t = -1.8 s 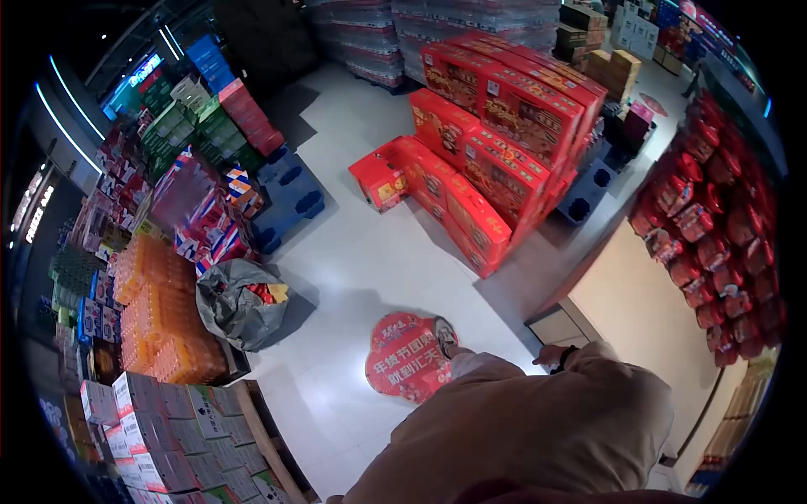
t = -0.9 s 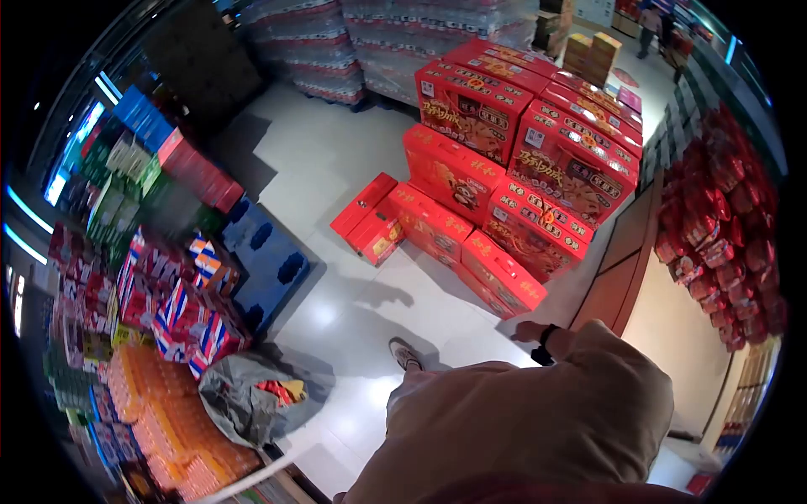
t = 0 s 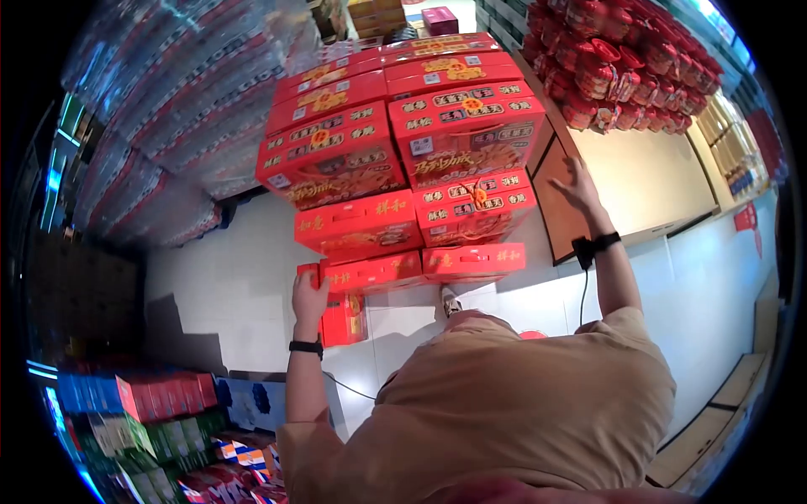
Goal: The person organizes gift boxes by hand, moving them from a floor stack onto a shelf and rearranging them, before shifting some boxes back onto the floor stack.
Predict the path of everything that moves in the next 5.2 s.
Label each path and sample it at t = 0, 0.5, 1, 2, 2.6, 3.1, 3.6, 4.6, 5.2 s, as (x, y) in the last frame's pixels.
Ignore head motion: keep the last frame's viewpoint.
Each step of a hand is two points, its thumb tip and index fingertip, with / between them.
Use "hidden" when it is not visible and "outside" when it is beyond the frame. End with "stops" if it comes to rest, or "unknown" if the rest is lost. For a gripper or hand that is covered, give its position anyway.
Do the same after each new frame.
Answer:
red gift box with black and white labels: (467, 129) (464, 122) (471, 144) (487, 164) (487, 167) (497, 199) (480, 287) (645, 280) (673, 192)
left hand: (326, 279)/(314, 274) (381, 175)/(367, 161) (431, 140)/(418, 104) (460, 145)/(463, 133) (482, 159)/(470, 145) (491, 239)/(485, 208) (481, 324)/(473, 309) (639, 289)/(640, 278) (677, 187)/(678, 181)
right hand: (550, 180)/(564, 157) (474, 133)/(455, 93) (486, 157)/(468, 124) (495, 188)/(486, 167) (498, 188)/(497, 183) (497, 218)/(507, 212) (484, 318)/(489, 312) (657, 325)/(674, 294) (694, 214)/(706, 205)

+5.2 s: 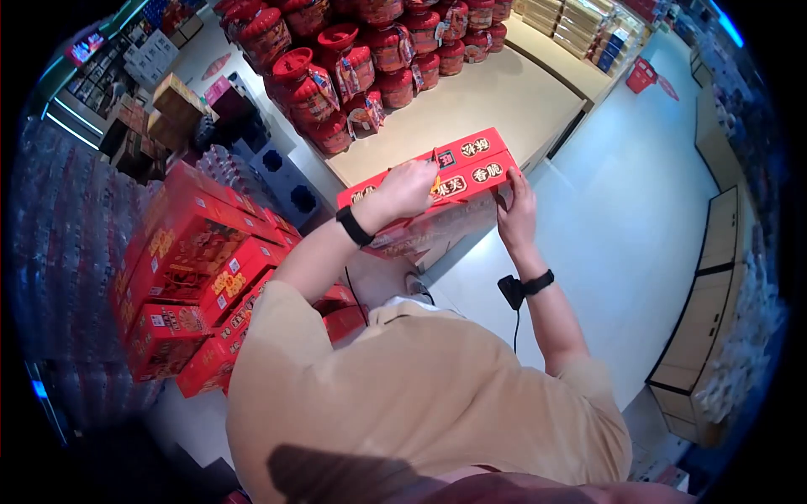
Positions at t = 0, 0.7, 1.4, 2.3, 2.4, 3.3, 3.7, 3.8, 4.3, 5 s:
red gift box with black and white labels: (431, 197) (379, 116) (367, 104) (364, 111) stops
red gift box with black and white labels: (164, 340) (164, 340) (164, 340) (164, 340) (164, 340) (159, 340) (155, 343) (155, 342) (158, 347) (202, 361)
red gift box with gold coin design: (195, 246) (195, 246) (195, 246) (195, 246) (195, 246) (195, 246) (195, 246) (178, 245) (180, 245) (216, 208)
left hand: (427, 192)/(426, 180) (381, 103)/(382, 98) (381, 114)/(358, 96) (235, 160)/(210, 156) (185, 190)/(162, 193) (134, 291)/(124, 309) (137, 301)/(136, 339) (138, 302)/(137, 340) (139, 306)/(140, 348) (152, 367)/(156, 367)
right hand: (495, 195)/(510, 170) (424, 110)/(432, 83) (408, 104)/(413, 78) (427, 113)/(440, 89) (442, 132)/(457, 110) (317, 147)/(304, 115) (194, 223)/(171, 194) (191, 232)/(166, 206) (197, 231)/(171, 204) (253, 184)/(227, 160)

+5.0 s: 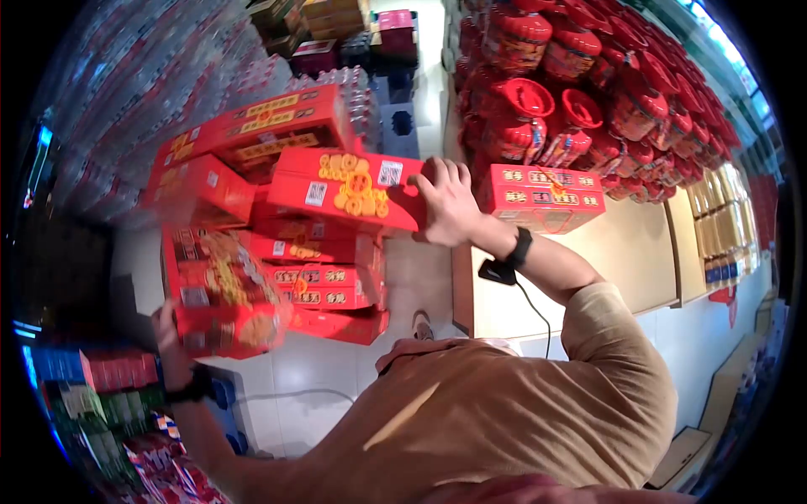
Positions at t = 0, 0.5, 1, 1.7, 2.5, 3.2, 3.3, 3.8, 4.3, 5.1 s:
red gift box with black and white labels: (221, 290) (367, 320) (514, 295) (524, 286) (578, 290) (583, 293) (582, 293) (544, 295) (525, 290) (521, 278)
red gift box with gold coin design: (349, 189) (523, 280) (630, 283) (635, 272) (642, 273) (643, 278) (643, 278) (643, 278) (646, 270) (659, 256)
left hand: (172, 300)/(176, 297) (380, 403)/(348, 354) (552, 361)/(549, 315) (555, 351)/(562, 318) (602, 366)/(598, 325) (581, 379)/(585, 359) (573, 372)/(576, 352) (542, 348)/(559, 318) (551, 324)/(555, 298) (562, 309)/(557, 288)
right hand: (422, 228)/(413, 177) (593, 322)/(601, 279) (662, 323)/(675, 294) (668, 299)/(672, 272) (637, 311)/(653, 292) (584, 340)/(616, 306) (581, 338)/(614, 302) (593, 330)/(592, 290) (652, 285)/(653, 245) (671, 258)/(668, 261)

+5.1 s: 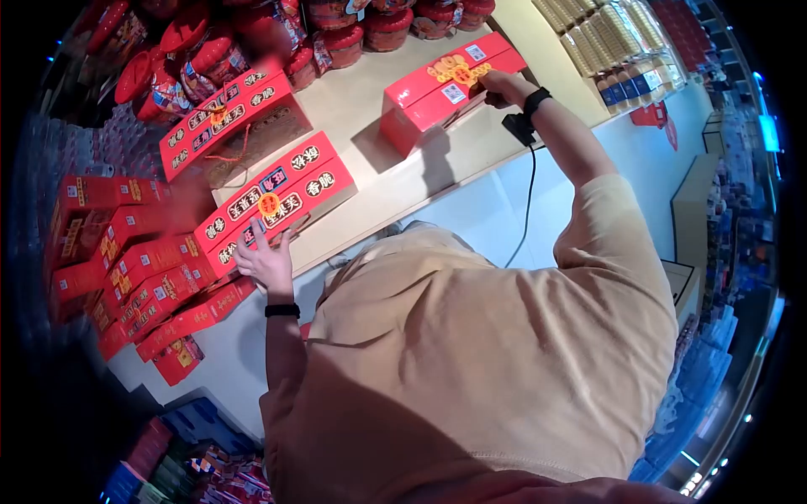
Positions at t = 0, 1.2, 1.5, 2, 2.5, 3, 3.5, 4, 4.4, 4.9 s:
red gift box with black and white labels: (275, 204) (257, 161) (253, 165) (248, 166) (248, 169) (246, 178) (249, 177) (246, 173) (246, 169) (245, 165)
red gift box with gold coin design: (451, 91) (435, 70) (435, 69) (432, 78) (438, 69) (421, 88) (423, 88) (427, 86) (429, 83) (429, 73)
left hand: (288, 232)/(252, 219) (249, 204)/(227, 178) (251, 203)/(227, 178) (247, 200)/(226, 172) (241, 198)/(230, 174) (241, 198)/(225, 177) (248, 198)/(225, 177) (254, 195)/(223, 175) (258, 192)/(224, 173) (259, 189)/(223, 171)
right hand: (476, 85)/(473, 91) (442, 76)/(431, 31) (445, 77)/(433, 33) (455, 95)/(442, 47) (455, 84)/(447, 48) (456, 91)/(446, 41) (458, 88)/(445, 40) (461, 85)/(447, 42) stops

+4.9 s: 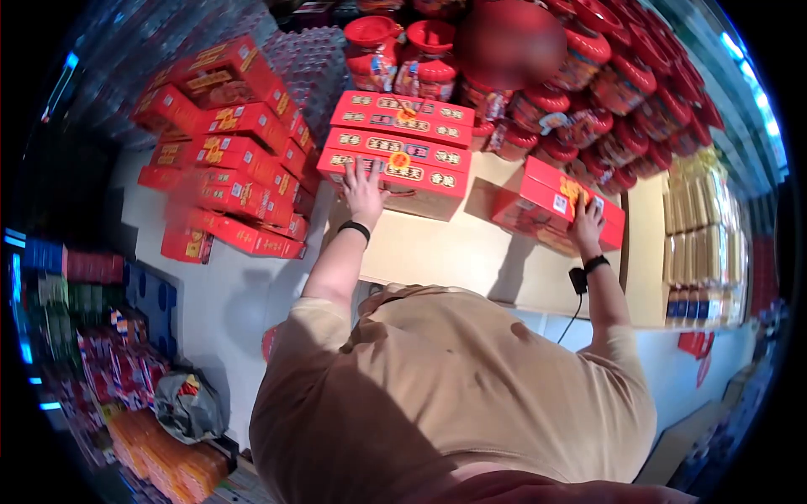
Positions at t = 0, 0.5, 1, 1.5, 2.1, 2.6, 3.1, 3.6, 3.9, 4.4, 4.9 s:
left hand: (389, 191)/(377, 156) (396, 192)/(373, 158) (386, 177)/(356, 150) (342, 139)/(322, 126) (343, 136)/(337, 128) (344, 135)/(346, 126) (338, 150)/(317, 140) (298, 181)/(292, 182) (253, 188)/(248, 189) (204, 100)/(194, 87) (206, 81)/(203, 54)
right hand: (574, 225)/(583, 192) (567, 231)/(582, 197) (560, 225)/(584, 194) (460, 175)/(485, 162) (454, 157)/(466, 156) (452, 165)/(468, 164) (455, 154)/(480, 163) (457, 157)/(477, 166) (459, 157)/(470, 167) (466, 215)/(476, 221) (407, 295)/(417, 312)

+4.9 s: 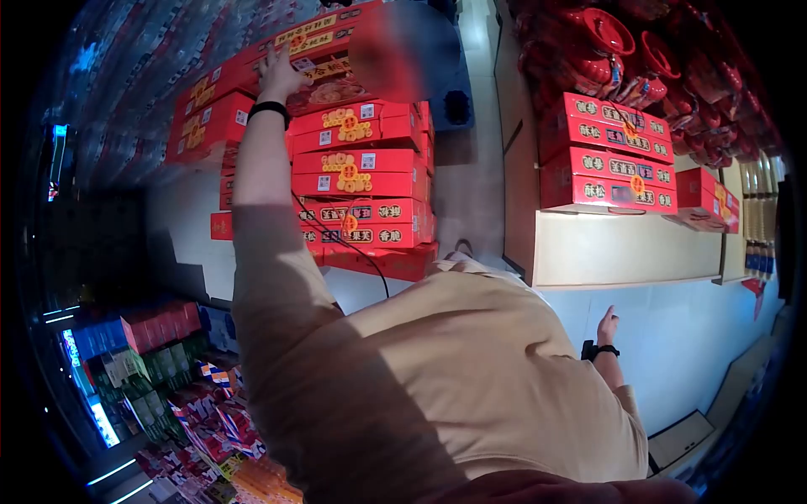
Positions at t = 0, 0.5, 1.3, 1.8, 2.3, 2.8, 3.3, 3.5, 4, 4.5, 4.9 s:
red gift box with yellow labels: (325, 59) (319, 60) (325, 56) (345, 67) (354, 73) (365, 72) (543, 210) (575, 244) (614, 286) (636, 231) (620, 226)
left hand: (308, 80)/(287, 39) (312, 78)/(296, 38) (310, 94)/(298, 35) (310, 107)/(297, 62) (309, 109)/(300, 43) (332, 98)/(336, 36) (495, 256)/(536, 183) (545, 304)/(574, 229) (610, 329)/(639, 278) (642, 264)/(657, 229) (614, 264)/(625, 214)
right hand: (612, 303)/(613, 313) (606, 287)/(616, 291) (580, 295)/(595, 295) (580, 300)/(595, 305) (582, 299)/(597, 305) (594, 317)/(607, 323) (622, 299)/(632, 298) (632, 295)/(641, 291) (658, 282)/(663, 271) (689, 234)/(676, 223) (672, 218)/(658, 208)

